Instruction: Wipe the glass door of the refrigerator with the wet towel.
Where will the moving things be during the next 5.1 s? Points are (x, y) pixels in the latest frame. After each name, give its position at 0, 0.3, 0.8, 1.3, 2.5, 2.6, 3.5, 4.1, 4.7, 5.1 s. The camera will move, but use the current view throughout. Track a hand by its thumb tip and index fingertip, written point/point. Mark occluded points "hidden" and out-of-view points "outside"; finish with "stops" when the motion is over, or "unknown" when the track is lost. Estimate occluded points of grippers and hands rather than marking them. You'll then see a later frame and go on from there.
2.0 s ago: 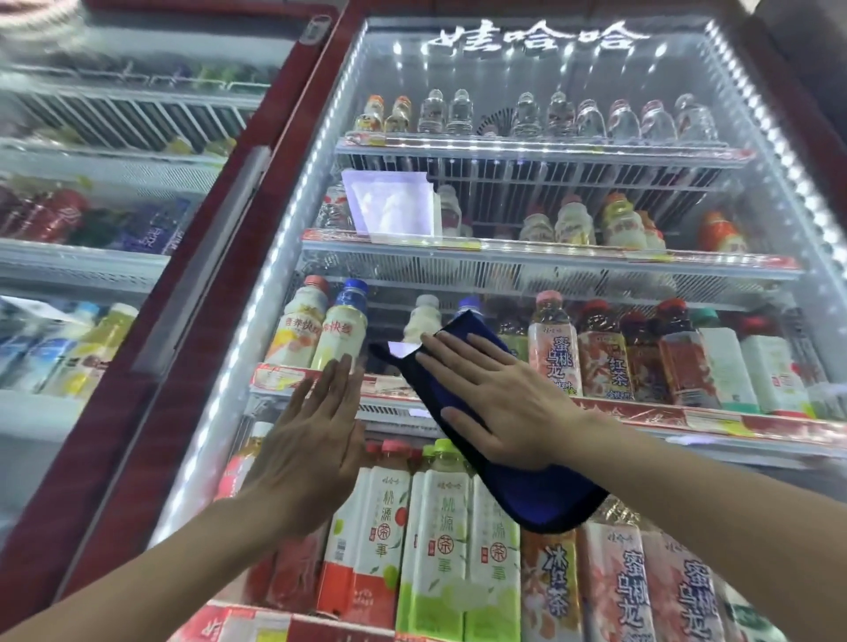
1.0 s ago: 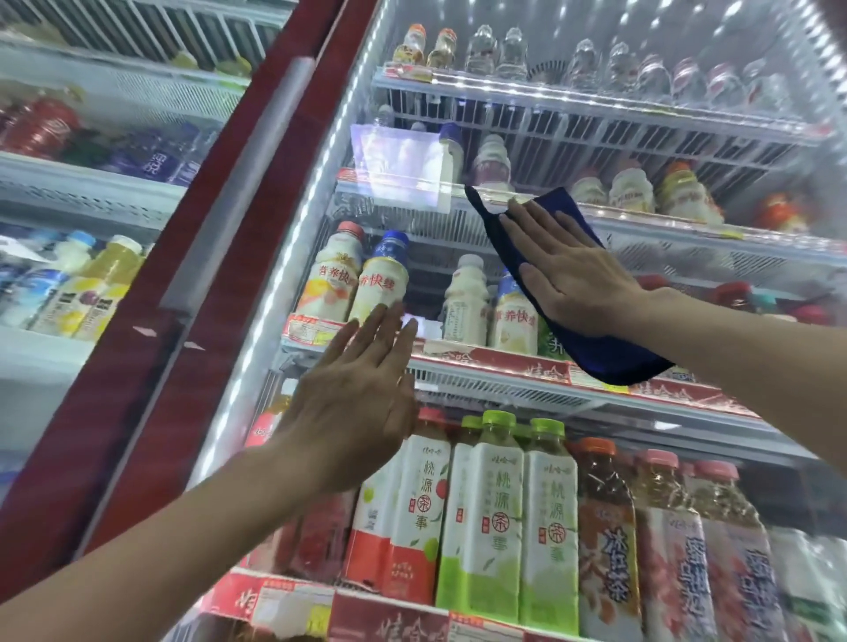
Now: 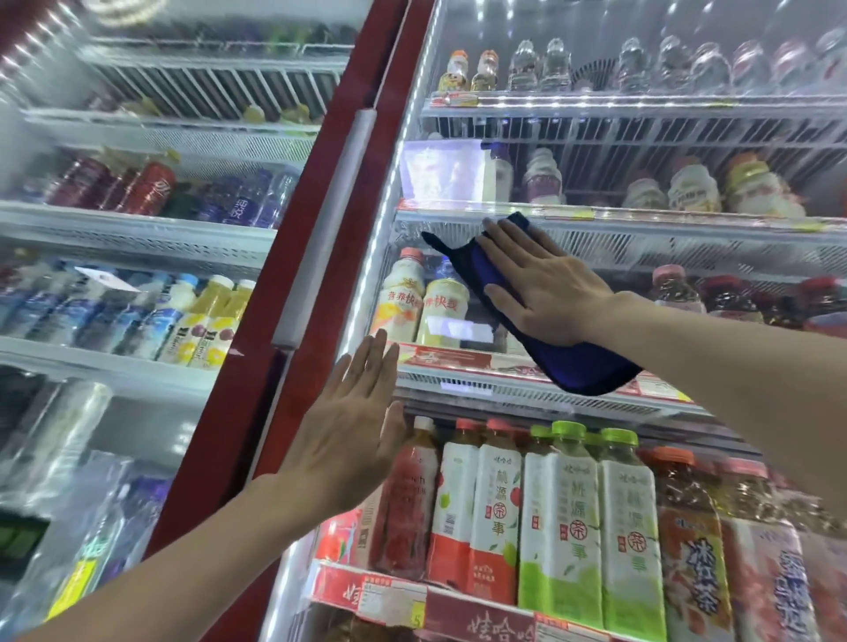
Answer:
dark blue towel: (543, 307) (498, 342) (475, 373) (439, 384) (378, 557) (383, 543) outside (324, 490) (340, 491) (459, 491)
left hand: (398, 399)/(392, 334) (372, 407)/(366, 343) (355, 443)/(342, 375) (305, 458)/(302, 396) (269, 544)/(267, 483) (264, 560)/(261, 495) (208, 618)/(217, 536) (243, 573)/(235, 492) (377, 457)/(359, 393) (498, 463)/(488, 392)
right hand: (490, 283)/(487, 229) (446, 325)/(432, 271) (418, 350)/(400, 295) (378, 373)/(364, 313) (307, 554)/(291, 465) (314, 536)/(291, 453) (240, 641)/(247, 532) (302, 436)/(331, 370) (515, 509)/(501, 420) (605, 606)/(592, 498)

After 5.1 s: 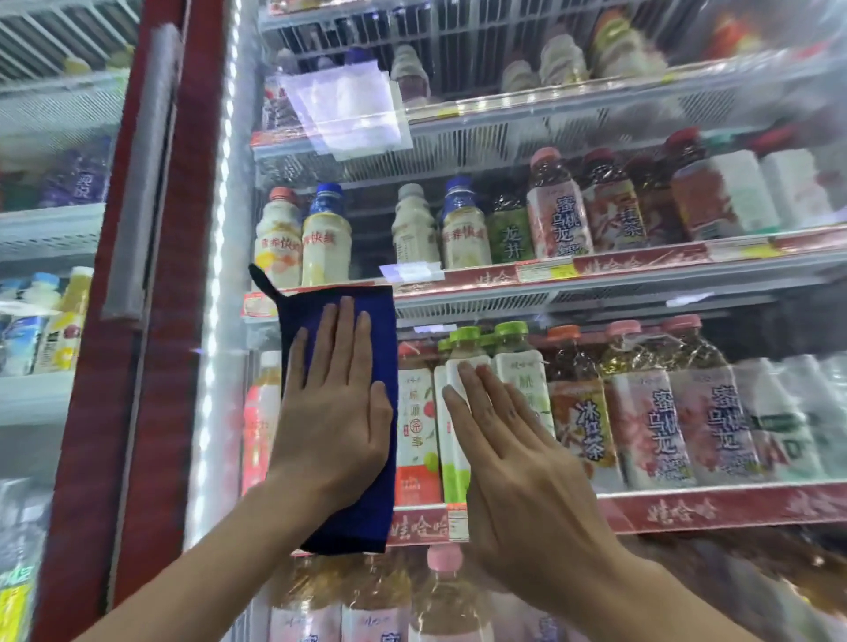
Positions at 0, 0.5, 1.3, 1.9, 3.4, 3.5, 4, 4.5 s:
dark blue towel: (340, 417) (508, 436) (478, 393) (725, 457) (798, 345) (844, 362) outside outside
left hand: (374, 381)/(356, 316) (556, 406)/(541, 333) (527, 354)/(516, 288) (794, 436)/(803, 357) outside outside outside outside
right hand: (483, 480)/(460, 389) (624, 457)/(616, 362) (733, 426)/(747, 349) outside outside outside outside outside

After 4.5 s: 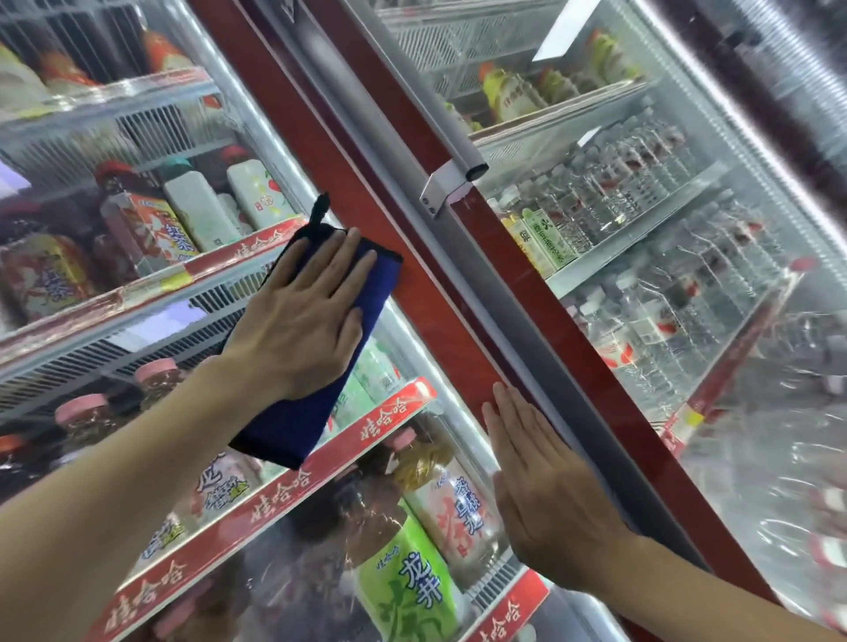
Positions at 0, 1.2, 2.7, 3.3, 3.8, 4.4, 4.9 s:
dark blue towel: (311, 344) (405, 397) (467, 455) (309, 619) (312, 555) outside outside
left hand: (357, 305)/(364, 243) (460, 364)/(454, 300) (264, 559)/(204, 479) outside outside outside outside
right hand: (496, 467)/(496, 403) (564, 526)/(557, 463) (420, 431)/(419, 365) (243, 610)/(229, 518) (247, 547)/(238, 460) outside/(130, 571) outside

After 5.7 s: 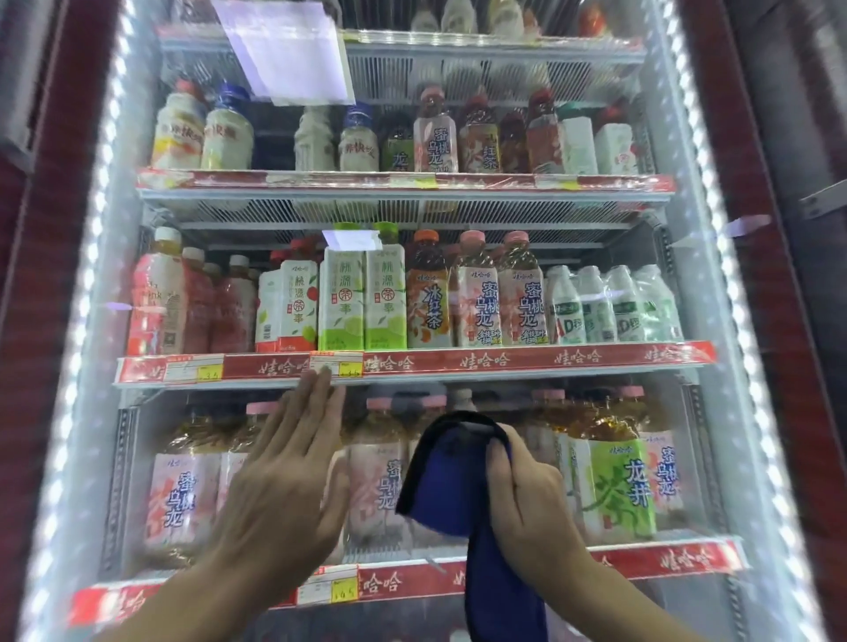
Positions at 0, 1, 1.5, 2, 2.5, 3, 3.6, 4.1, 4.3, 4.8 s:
dark blue towel: (476, 516) (471, 613) (505, 548) (515, 495) (575, 428) (539, 285) (444, 424) (457, 359) (425, 423) (396, 370)
left hand: (347, 460)/(335, 386) (478, 468)/(455, 474) (545, 427)/(525, 413) (540, 391)/(524, 368) (477, 347)/(464, 302) (363, 342)/(360, 301) (287, 410)/(282, 363) (237, 436)/(234, 389) (205, 448)/(202, 390) (143, 523)/(142, 462)
right hand: (487, 438)/(461, 434) (499, 580)/(511, 617) (492, 536)/(501, 467) (486, 492)/(500, 421) (538, 414)/(561, 354) (501, 278)/(504, 221) (411, 433)/(391, 369) (417, 354)/(405, 294) (382, 421)/(370, 360) (351, 357)/(338, 304)

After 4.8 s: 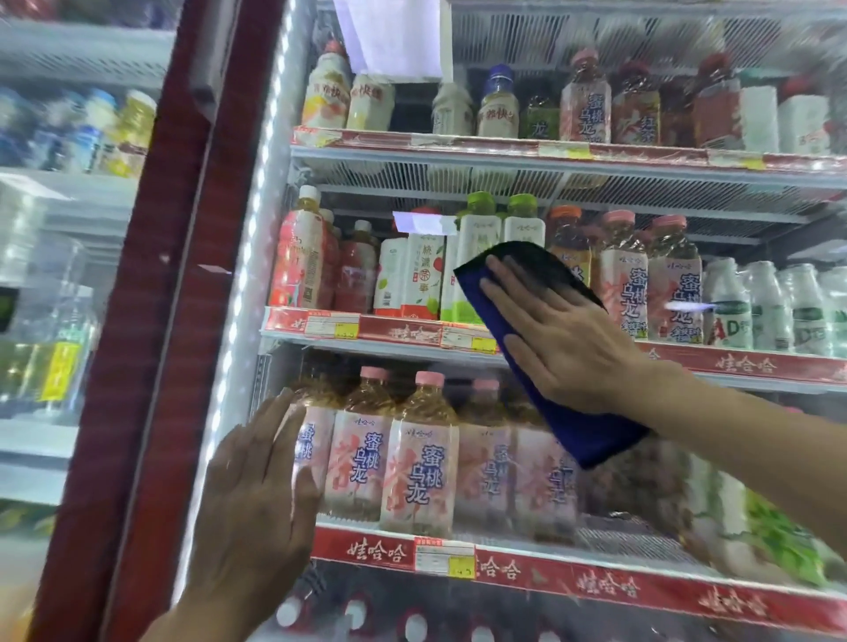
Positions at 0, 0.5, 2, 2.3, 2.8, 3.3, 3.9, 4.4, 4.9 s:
dark blue towel: (556, 351) (429, 347) (337, 226) (270, 365) (274, 405) (252, 623) (233, 564) outside outside
left hand: (307, 465)/(301, 406) (273, 473)/(274, 412) (146, 525)/(166, 469) (150, 548)/(157, 482) (102, 630)/(122, 546) outside/(93, 603) outside/(94, 621) outside outside
right hand: (508, 331)/(495, 274) (377, 340)/(362, 284) (281, 216)/(288, 158) (215, 368)/(190, 313) (219, 398)/(203, 347) (196, 630)/(169, 567) (179, 564)/(165, 491) outside/(159, 624) outside/(159, 590)

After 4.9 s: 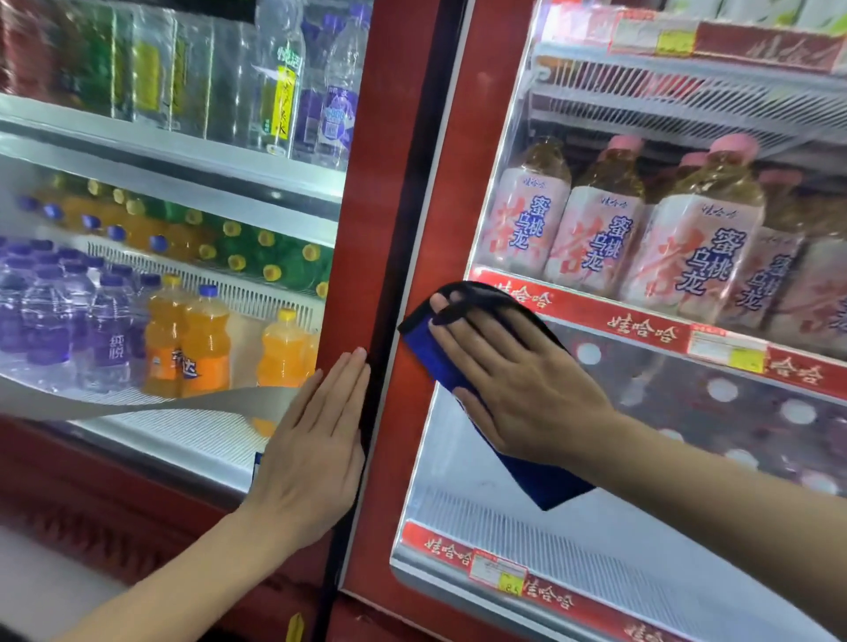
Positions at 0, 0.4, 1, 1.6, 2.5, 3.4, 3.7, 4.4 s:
dark blue towel: (500, 390) (476, 459) (526, 330) (535, 336) (629, 312) (725, 348) (844, 260) outside
left hand: (350, 429)/(362, 361) (337, 457)/(347, 377) (515, 356)/(506, 268) (577, 306)/(582, 236) (673, 277)/(687, 198) (764, 308)/(738, 227) outside outside
right hand: (456, 378)/(447, 309) (439, 438)/(425, 378) (571, 297)/(530, 192) (804, 376)/(831, 282) outside outside outside outside

